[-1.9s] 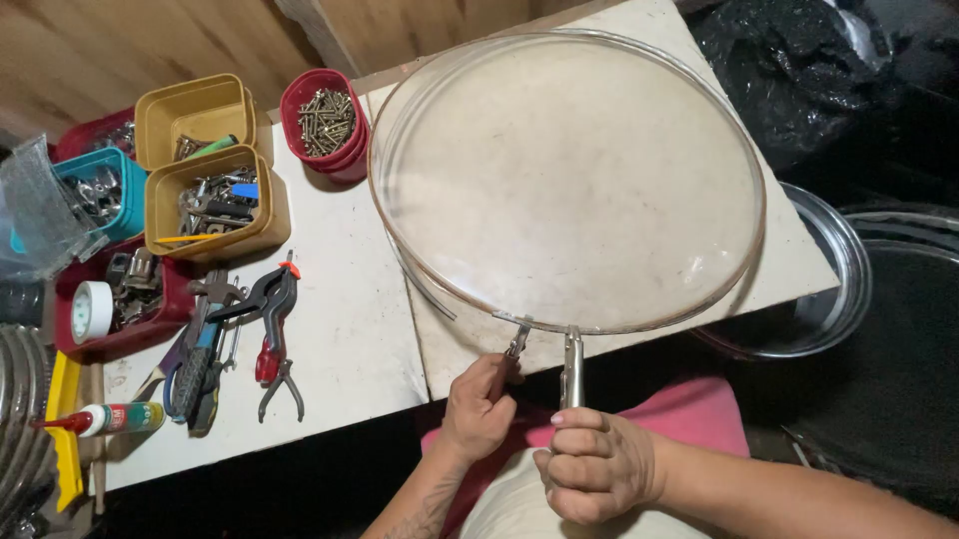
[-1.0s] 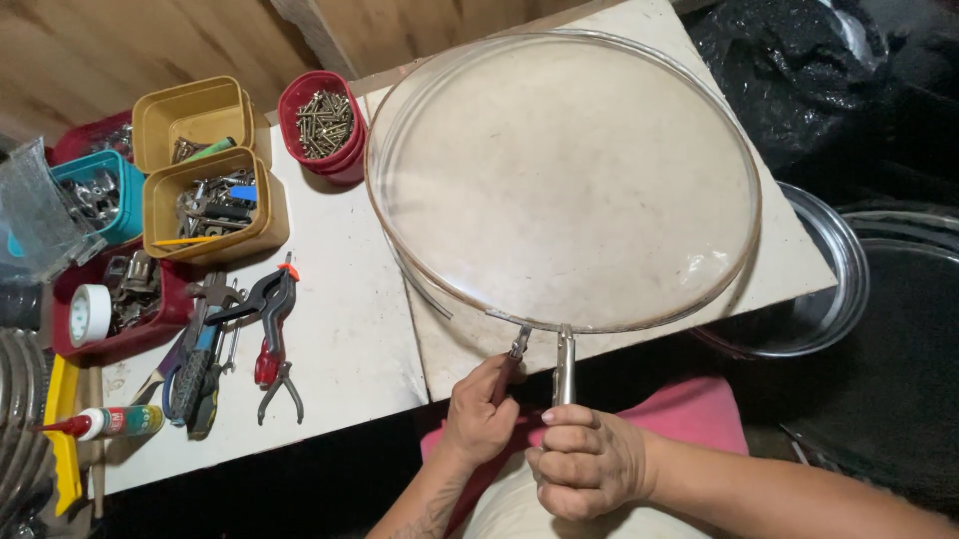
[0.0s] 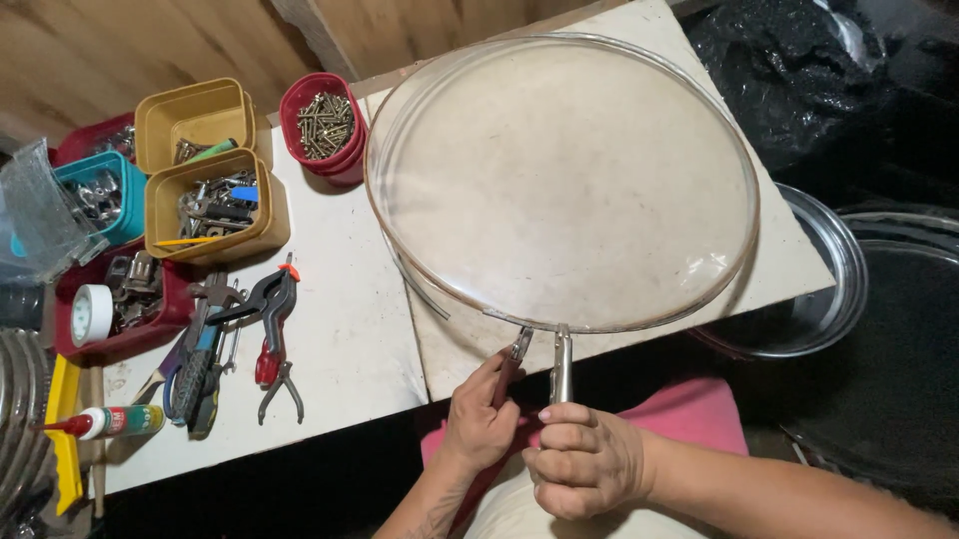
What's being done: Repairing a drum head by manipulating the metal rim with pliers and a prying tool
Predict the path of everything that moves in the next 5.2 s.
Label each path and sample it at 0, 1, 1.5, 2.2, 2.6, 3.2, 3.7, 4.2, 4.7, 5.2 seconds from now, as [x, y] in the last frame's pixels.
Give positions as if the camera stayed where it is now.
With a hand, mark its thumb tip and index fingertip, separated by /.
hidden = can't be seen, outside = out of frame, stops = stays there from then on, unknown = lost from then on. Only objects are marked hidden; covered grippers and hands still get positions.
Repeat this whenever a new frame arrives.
red-handled pliers: [508, 370] [514, 373] [521, 370] [485, 372] [485, 374] [497, 372] [504, 371] [509, 369] [520, 369] [525, 372]
left hand: [504, 403]/[524, 371] [509, 406]/[526, 371] [515, 408]/[527, 398] [482, 417]/[492, 418] [477, 416]/[489, 414] [486, 417]/[497, 415] [485, 419]/[500, 419] [494, 414]/[498, 422] [501, 419]/[502, 424] [506, 421]/[512, 420]
right hand: [544, 488]/[542, 495] [531, 481]/[533, 488] [534, 479]/[532, 488] [526, 474]/[528, 472] [533, 474]/[531, 467] [526, 473]/[527, 465] [529, 475]/[526, 461] [526, 467]/[525, 458] [527, 470]/[524, 456] [526, 459]/[523, 455]

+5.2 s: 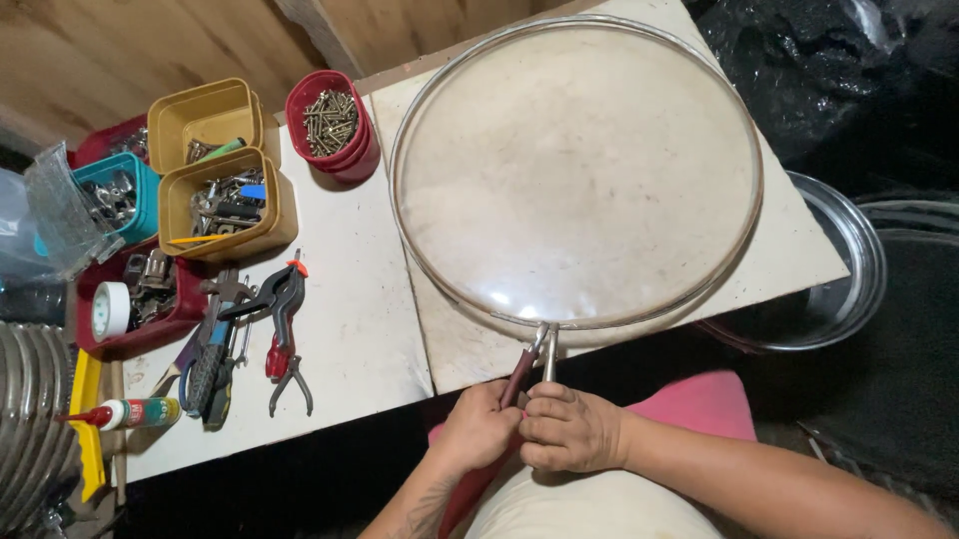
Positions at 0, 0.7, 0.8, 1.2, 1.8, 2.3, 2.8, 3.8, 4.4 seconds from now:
red-handled pliers: [523, 368] [472, 363] [439, 353] [368, 331] [339, 339] stops
silver locking pliers: [548, 373] [549, 359] [550, 359] [542, 360] [537, 360] [465, 362] [401, 320] [401, 329] [393, 338]
left hand: [511, 417]/[517, 416] [455, 404]/[455, 411] [428, 392]/[421, 390] [388, 360]/[369, 340] [508, 361]/[553, 383] [480, 384]/[460, 343] [417, 345]/[384, 317] [441, 373]/[389, 329] [431, 296]/[422, 284]
right hand: [530, 455]/[528, 450] [529, 429]/[530, 431] [531, 433]/[525, 427] [521, 415]/[499, 421] [489, 473]/[473, 438] [561, 409]/[557, 391] [640, 334]/[640, 329] [624, 314]/[636, 310] [655, 297]/[667, 283]

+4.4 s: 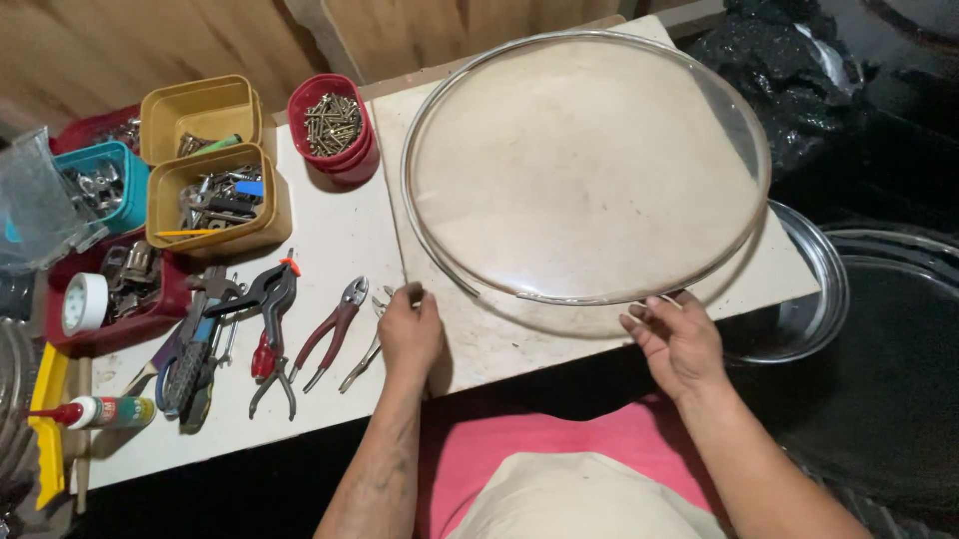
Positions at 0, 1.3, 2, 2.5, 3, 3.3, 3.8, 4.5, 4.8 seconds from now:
clear drum head with metal rim: [589, 168] [632, 183] [633, 185] [633, 186] [630, 191] [632, 193] [634, 192] [639, 184] [638, 185]
left hand: [429, 297]/[419, 285] [536, 311]/[534, 307] [544, 320]/[542, 311] [544, 321]/[541, 310] [543, 328]/[536, 315] [541, 328]/[536, 317] [541, 330]/[537, 317] stops
right hand: [648, 302]/[659, 290] [636, 316]/[605, 318] [624, 324]/[602, 327] [620, 325]/[597, 325] [623, 335]/[603, 322] [626, 334]/[613, 306] [631, 331]/[619, 299] [625, 324]/[616, 292] [622, 324]/[613, 293]

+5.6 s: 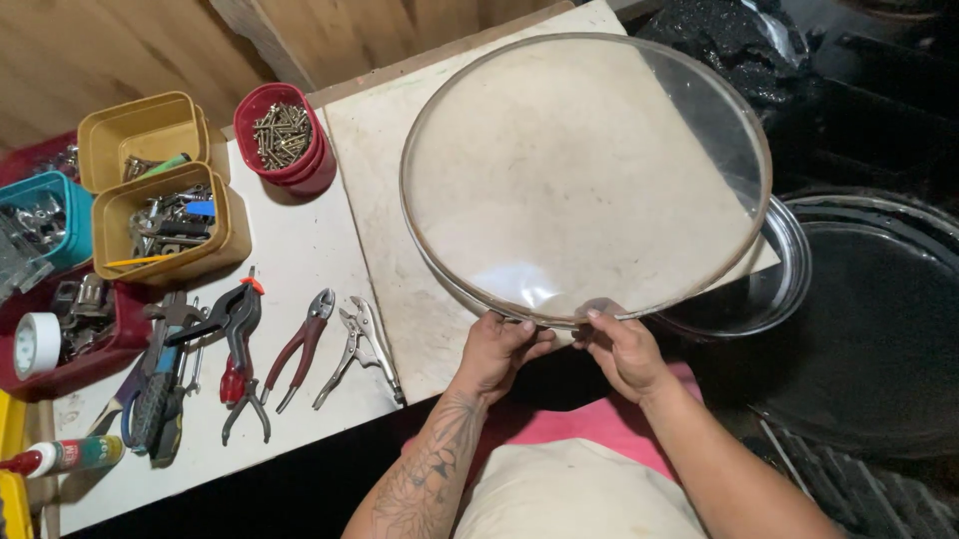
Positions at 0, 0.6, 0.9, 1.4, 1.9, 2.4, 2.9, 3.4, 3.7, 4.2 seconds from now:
clear drum head with metal rim: [586, 177] [585, 179] [584, 179] [579, 179] [570, 181] [566, 181] [563, 182] [556, 184] stops
left hand: [533, 325]/[526, 314] [540, 325]/[534, 315] [540, 326]/[535, 318] [530, 316]/[526, 321] [516, 313]/[514, 318] stops

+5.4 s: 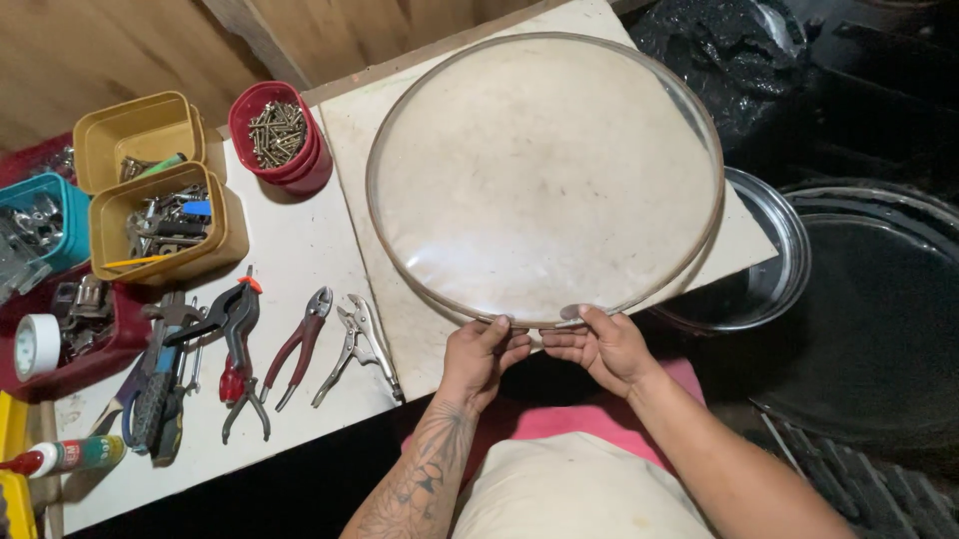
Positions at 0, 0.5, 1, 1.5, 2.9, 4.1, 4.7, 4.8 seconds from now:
silver locking pliers: [358, 346] [358, 346] [358, 346] [358, 346] [386, 377] [518, 372] stops
left hand: [506, 317]/[507, 326] [501, 329]/[489, 342] [495, 319]/[496, 331] [496, 318]/[495, 332] [392, 392]/[393, 397] [521, 417]/[523, 404] [524, 414]/[531, 368] [526, 412]/[532, 359]

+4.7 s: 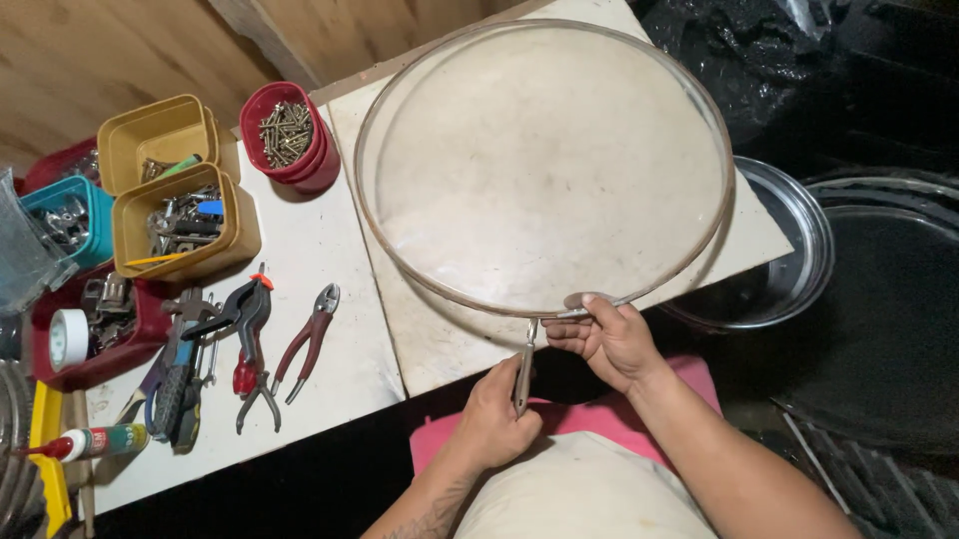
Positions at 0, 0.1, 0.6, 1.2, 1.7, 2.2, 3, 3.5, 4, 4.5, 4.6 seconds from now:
left hand: [524, 413]/[533, 367] [525, 410]/[533, 357] [525, 405]/[532, 358] [523, 406]/[521, 396] [528, 410]/[537, 392] [529, 411]/[535, 399] [528, 411]/[528, 406] [531, 409]/[524, 408] [547, 398]/[534, 405] [536, 402]/[527, 408] [537, 400]/[526, 405]
right hand: [584, 298]/[569, 304] [585, 299]/[570, 305] [582, 300]/[568, 306] [579, 301]/[566, 308] [566, 312]/[549, 325] [541, 322]/[551, 333] [541, 319]/[554, 334] [539, 320]/[552, 334] [557, 320]/[552, 337] [565, 359]/[557, 362] [564, 371]/[556, 367]

